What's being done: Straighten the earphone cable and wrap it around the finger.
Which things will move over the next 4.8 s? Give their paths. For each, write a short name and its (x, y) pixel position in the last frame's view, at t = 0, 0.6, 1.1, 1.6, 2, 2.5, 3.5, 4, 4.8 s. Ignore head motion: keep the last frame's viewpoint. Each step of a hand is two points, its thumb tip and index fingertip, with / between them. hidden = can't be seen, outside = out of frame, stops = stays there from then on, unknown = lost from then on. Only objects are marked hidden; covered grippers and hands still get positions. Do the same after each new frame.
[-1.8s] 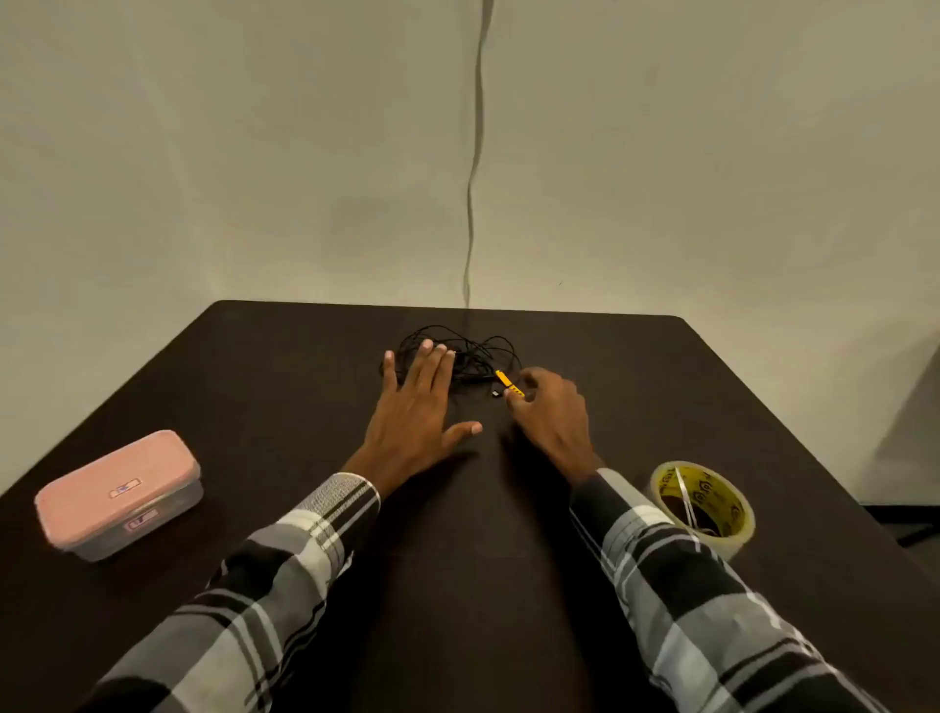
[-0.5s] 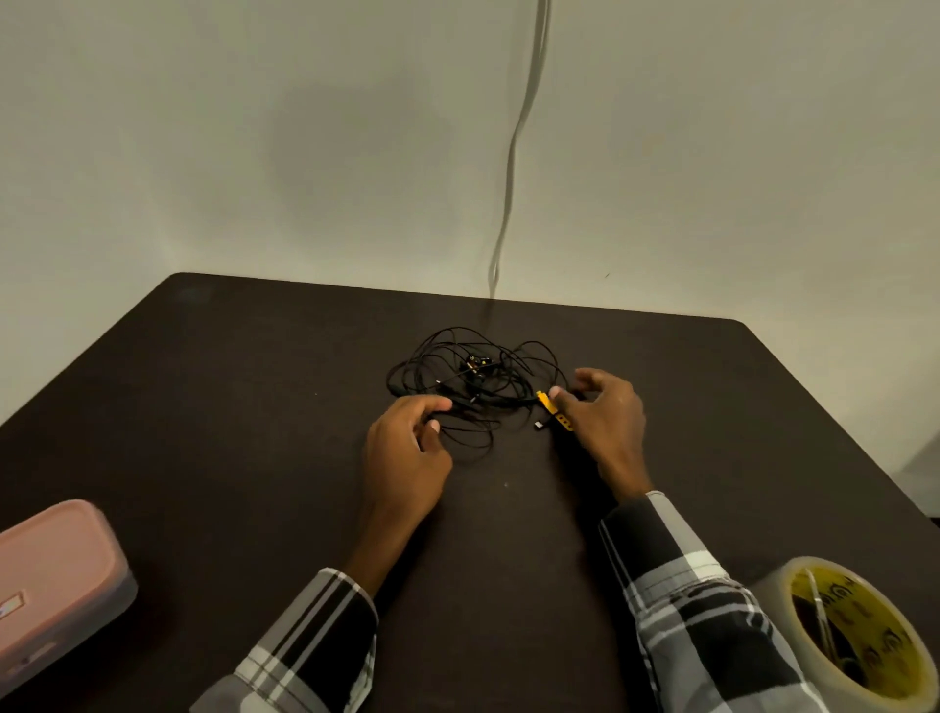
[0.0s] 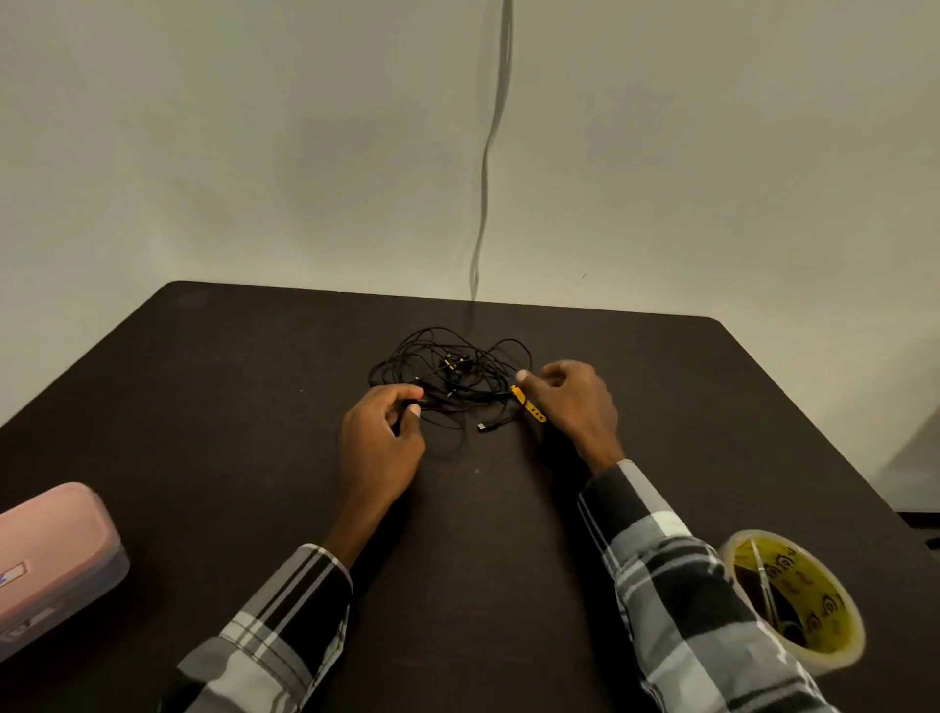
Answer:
black wired earphones with gold earbuds: (441, 385) (460, 377) (427, 354) (424, 371) (439, 382) (490, 251) (550, 254) (529, 235) (571, 198)
left hand: (414, 410)/(423, 389) (489, 317)/(486, 283) (431, 305)/(435, 306) (493, 238)/(503, 257) (547, 265)/(537, 286) (437, 262)/(438, 285) (498, 259)/(491, 285) (404, 258)/(408, 278) (460, 249)/(458, 271)
right hand: (520, 373)/(533, 376) (521, 272)/(516, 280) (624, 220)/(609, 240) (600, 308)/(590, 284) (555, 288)/(549, 284) (708, 221)/(690, 228) (624, 238)/(609, 243) (649, 288)/(630, 283) (726, 137)/(700, 164)

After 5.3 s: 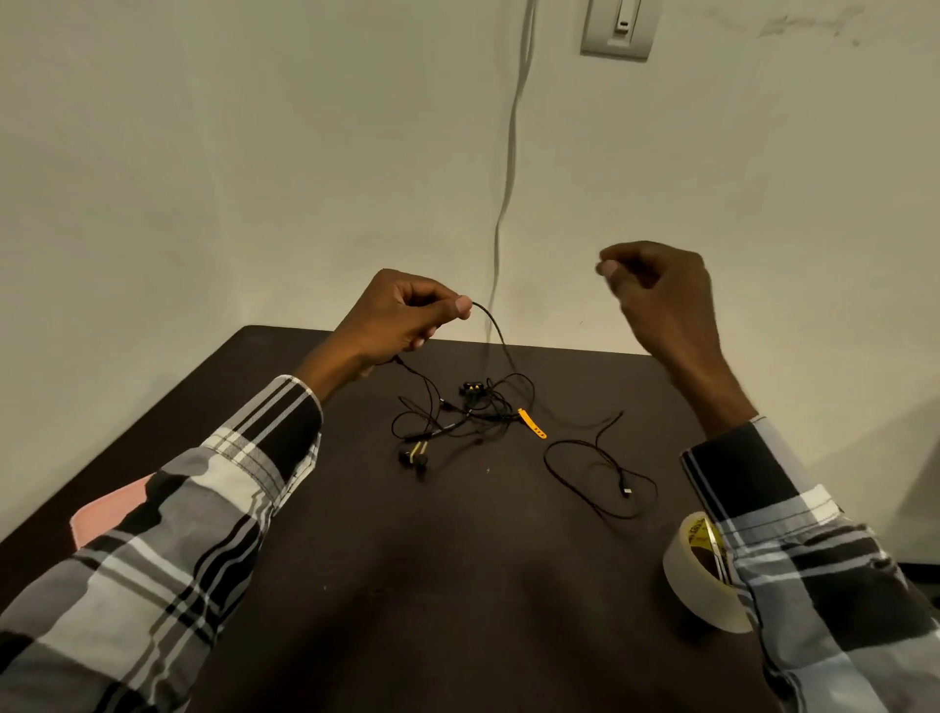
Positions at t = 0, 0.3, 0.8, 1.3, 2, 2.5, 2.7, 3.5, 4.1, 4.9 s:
black wired earphones with gold earbuds: (501, 338) (521, 377) (536, 236) (554, 361) (607, 337) (626, 341) (624, 344) (646, 352) (650, 356) (643, 352)
left hand: (467, 299)/(466, 315) (500, 287)/(496, 303) (464, 276)/(472, 294) (514, 269)/(517, 288) (453, 307)/(455, 302) (436, 340)/(432, 338) (427, 333)/(425, 334) (427, 308)/(432, 314) (431, 302)/(441, 303) (438, 397)/(440, 392)
right hand: (606, 265)/(599, 258) (495, 304)/(491, 301) (603, 206)/(594, 209) (509, 283)/(504, 269) (559, 194)/(548, 205) (580, 190)/(567, 200) (575, 202)/(564, 212) (573, 241)/(565, 251) (566, 264)/(563, 277) (590, 207)/(585, 216)

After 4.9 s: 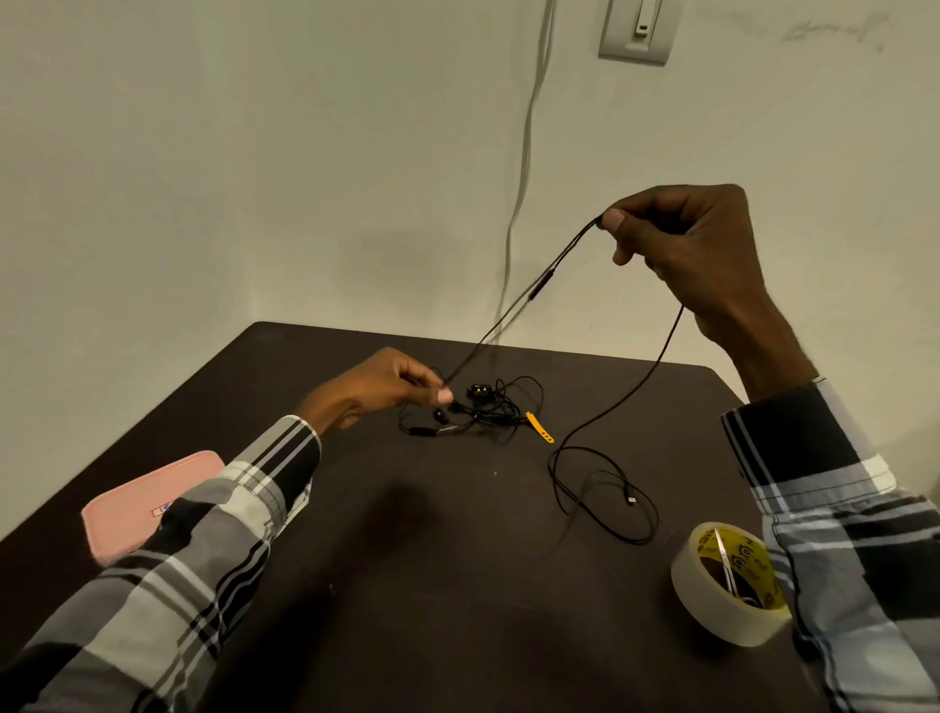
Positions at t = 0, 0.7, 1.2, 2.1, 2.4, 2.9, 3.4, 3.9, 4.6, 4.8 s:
black wired earphones with gold earbuds: (658, 360) (662, 364) (668, 367) (485, 401) (500, 359) (497, 354) (499, 367) (475, 354) (474, 397) (480, 410)
left hand: (448, 400)/(450, 395) (540, 397)/(557, 405) (503, 430)/(518, 444) (406, 295)/(415, 323) (460, 350)/(471, 367) (465, 345)/(482, 362) (492, 368)/(515, 379) (469, 300)/(495, 318) (483, 379)/(494, 391) (490, 391)/(505, 408)
right hand: (609, 213)/(603, 222) (594, 236)/(587, 244) (616, 209)/(610, 219) (523, 421)/(523, 439) (542, 340)/(534, 352) (551, 289)/(538, 302) (527, 273)/(515, 282) (492, 370)/(481, 390) (532, 327)/(533, 344) (523, 295)/(523, 311)

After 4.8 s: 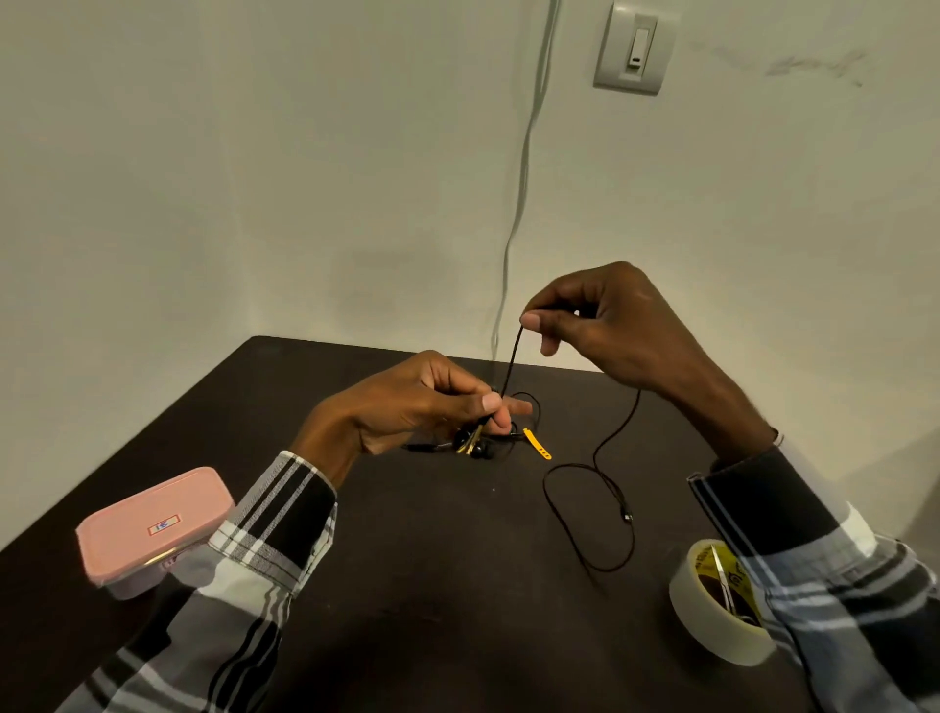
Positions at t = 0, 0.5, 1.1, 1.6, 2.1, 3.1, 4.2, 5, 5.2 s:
black wired earphones with gold earbuds: (482, 426) (462, 368) (465, 407) (435, 399) (425, 396) (468, 363) (487, 406) (447, 395) (458, 418)
left hand: (491, 407)/(507, 424) (459, 329)/(481, 342) (478, 387)/(487, 395) (444, 362)/(454, 381) (441, 358)/(455, 372) (472, 322)/(487, 338) (496, 377)/(521, 396) (459, 367)/(471, 382) (475, 395)/(484, 408)
right hand: (525, 313)/(524, 329) (477, 418)/(472, 425) (524, 366)/(529, 384) (521, 346)/(526, 361) (527, 329)/(534, 346) (499, 403)/(494, 414) (517, 346)/(520, 360) (498, 436)/(499, 449) (520, 400)/(529, 420)

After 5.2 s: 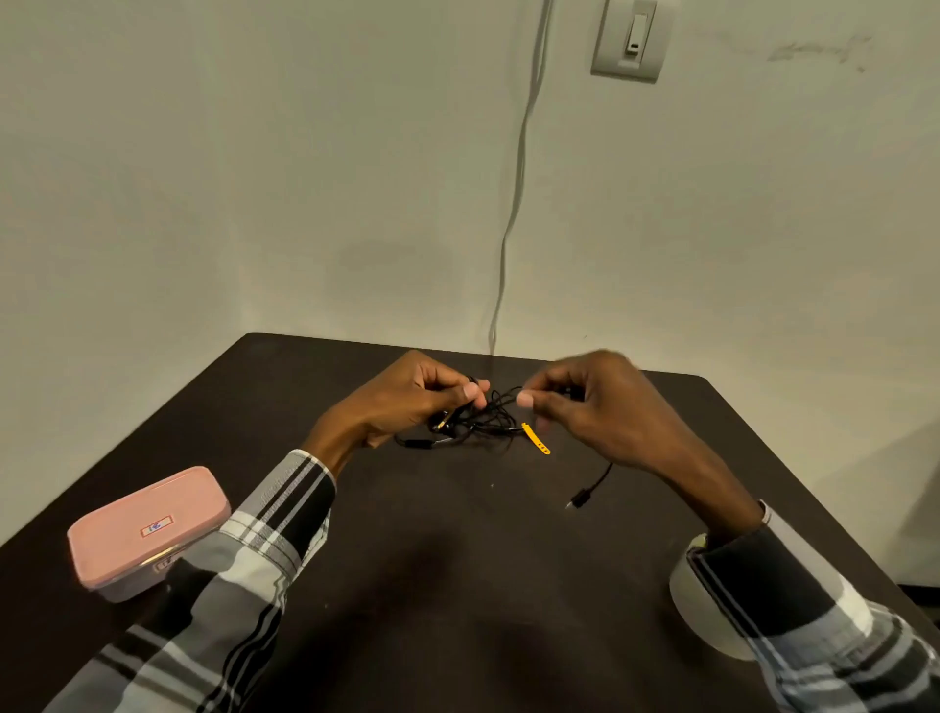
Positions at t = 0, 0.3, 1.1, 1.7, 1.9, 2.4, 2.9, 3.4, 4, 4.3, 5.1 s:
black wired earphones with gold earbuds: (455, 416) (491, 445) (457, 409) (471, 446) (483, 457) (507, 462) (509, 450) (509, 455) (505, 460) stops
left hand: (472, 392)/(481, 406) (501, 424)/(519, 443) (466, 375)/(485, 386) (492, 406)/(508, 433) (494, 418)/(505, 446) (516, 410)/(523, 452) (498, 394)/(502, 438) (502, 404)/(501, 444) (496, 415)/(504, 435) (488, 415)/(504, 436) (492, 430)/(514, 462)
right hand: (518, 397)/(527, 418) (513, 348)/(517, 360) (512, 448)/(503, 445) (498, 413)/(490, 410) (499, 415)/(495, 414) (509, 416)/(501, 425) (520, 404)/(500, 428) (512, 455)/(500, 442) (505, 429)/(521, 418) (504, 418)/(518, 416) (499, 449)/(492, 414)

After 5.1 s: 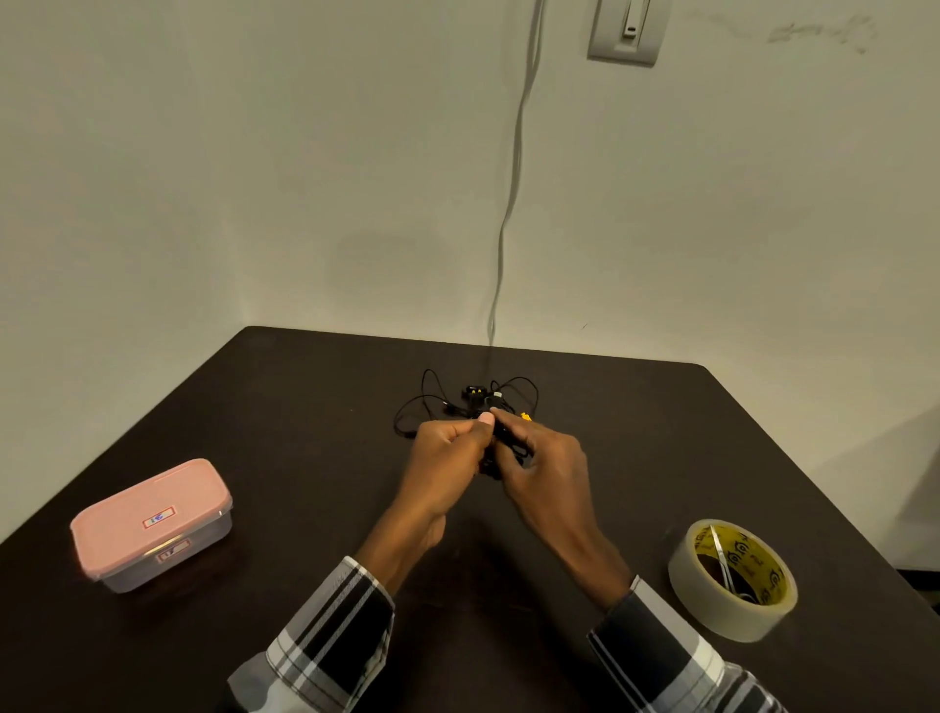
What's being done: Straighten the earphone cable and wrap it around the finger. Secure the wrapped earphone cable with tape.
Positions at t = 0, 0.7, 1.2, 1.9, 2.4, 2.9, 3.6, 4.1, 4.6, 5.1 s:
black wired earphones with gold earbuds: (499, 444) (512, 420) (513, 423) (499, 486) (481, 524) (481, 524) (486, 526) (483, 511) (475, 481) (490, 468)
left hand: (489, 418)/(512, 449) (508, 407)/(512, 374) (508, 399)/(498, 385) (487, 463)/(478, 445) (475, 499)/(467, 493) (472, 486)/(474, 489) (476, 506)/(480, 495) (479, 493)/(482, 479) (476, 465)/(474, 450) (502, 493)/(490, 424)
right hand: (497, 437)/(490, 402) (526, 410)/(507, 390) (528, 400)/(513, 379) (507, 466)/(497, 451) (494, 503)/(495, 501) (493, 486)/(491, 489) (482, 506)/(479, 502) (492, 491)/(485, 481) (486, 454)/(475, 462) (487, 449)/(488, 433)

